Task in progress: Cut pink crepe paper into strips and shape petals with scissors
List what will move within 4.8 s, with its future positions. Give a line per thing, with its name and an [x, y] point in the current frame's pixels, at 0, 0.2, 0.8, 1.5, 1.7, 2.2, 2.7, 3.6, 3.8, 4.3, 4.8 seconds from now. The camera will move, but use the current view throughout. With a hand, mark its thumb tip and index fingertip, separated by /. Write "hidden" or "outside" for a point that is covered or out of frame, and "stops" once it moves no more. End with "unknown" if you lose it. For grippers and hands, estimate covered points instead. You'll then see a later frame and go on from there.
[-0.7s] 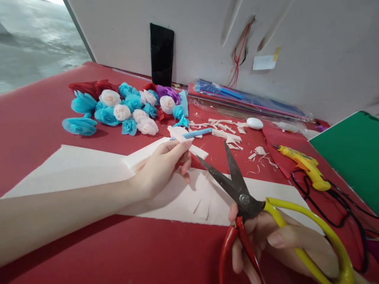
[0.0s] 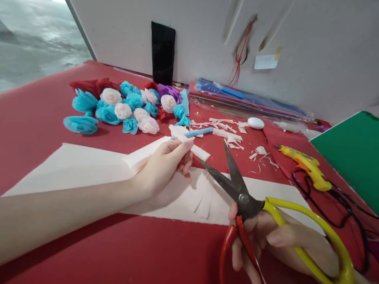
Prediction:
folded pale pink crepe paper strip: [191, 144] [188, 143] [187, 141] [185, 139] [185, 139] [189, 142] [197, 148] [196, 151] [196, 152] [196, 156] [197, 157]
left hand: [193, 142]/[187, 163] [191, 141]/[188, 161] [190, 140]/[187, 159] [190, 139]/[184, 163] [191, 139]/[185, 163] [194, 140]/[186, 162] [200, 145]/[203, 169] [208, 160]/[203, 173] [210, 162]/[205, 178] [213, 169]/[204, 184] [211, 171]/[208, 179]
right hand: [271, 243]/[229, 234] [270, 241]/[222, 223] [256, 229]/[230, 223] [266, 234]/[242, 249] [269, 237]/[241, 250] [257, 228]/[230, 220] unknown

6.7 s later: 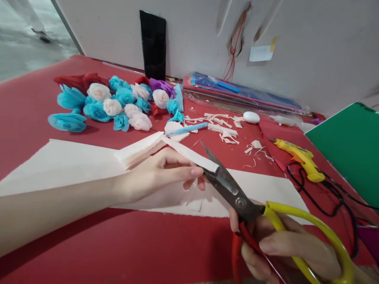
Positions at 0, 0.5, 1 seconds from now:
scissors with red and yellow handles: [245, 207] [244, 218] hidden
left hand: [203, 171]/[203, 191] [199, 170]/[197, 193] [196, 160]/[200, 183]
right hand: [258, 243]/[234, 231] outside/[236, 249] unknown

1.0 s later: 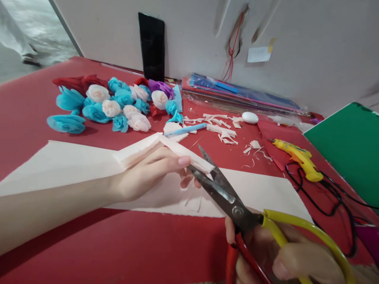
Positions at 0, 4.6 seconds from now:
folded pale pink crepe paper strip: [188, 155] [202, 173]
left hand: [193, 161]/[198, 183] [215, 182]/[218, 194]

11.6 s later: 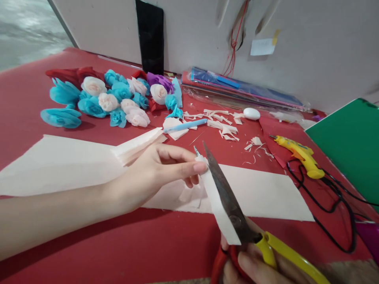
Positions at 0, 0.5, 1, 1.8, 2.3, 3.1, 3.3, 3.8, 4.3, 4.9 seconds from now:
scissors with red and yellow handles: hidden hidden [253, 204] [256, 178] [263, 185] stops
folded pale pink crepe paper strip: [217, 201] [218, 197] [205, 167] [204, 167] [202, 159] [199, 166] [208, 166] [213, 166] [212, 170] [210, 167]
left hand: [205, 168]/[202, 177] [206, 165]/[200, 178] [203, 157]/[198, 168] [202, 150]/[201, 159] [199, 145]/[193, 153] [212, 167]/[205, 170] [209, 167]/[202, 169] [206, 170]/[206, 171] [207, 173]/[209, 179] [202, 170]/[196, 175]

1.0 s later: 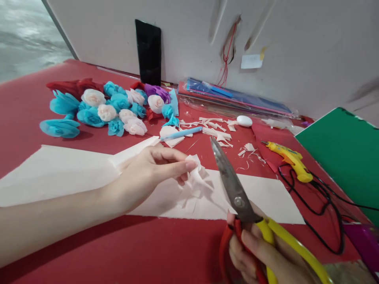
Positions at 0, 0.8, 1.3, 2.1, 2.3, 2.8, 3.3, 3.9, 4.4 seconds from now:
scissors with red and yellow handles: [242, 208] [247, 184] [252, 190] stops
folded pale pink crepe paper strip: [198, 174] [198, 174] [196, 166] [194, 173] [202, 173] [206, 173] [206, 177] [203, 174] [202, 172]
left hand: [196, 164]/[191, 175] [196, 158]/[195, 166] [193, 153]/[187, 160] [205, 174]/[199, 176] [202, 174]/[196, 175] [200, 176]/[200, 178] [201, 180]/[202, 185] [196, 177]/[191, 182] [198, 175]/[189, 180]
right hand: [236, 211]/[226, 214] [240, 185]/[234, 174] [198, 174]/[193, 187] [199, 179]/[200, 196] [203, 178]/[205, 193] [211, 176]/[209, 173] [211, 177]/[210, 176] [211, 178]/[216, 174] [211, 179]/[215, 166]

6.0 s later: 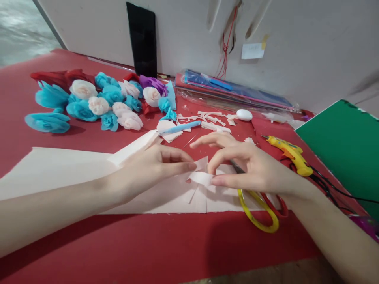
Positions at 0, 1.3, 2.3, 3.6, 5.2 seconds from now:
folded pale pink crepe paper strip: [202, 177] [204, 168] [221, 203] [200, 200] [200, 192]
left hand: [194, 164]/[195, 173] [196, 170]/[189, 182] [189, 200]/[194, 187] [176, 176]/[195, 192] unknown
right hand: [209, 183]/[212, 186] [198, 175]/[195, 165] [232, 195]/[232, 202] [209, 185]/[209, 193] [217, 194]/[209, 192]

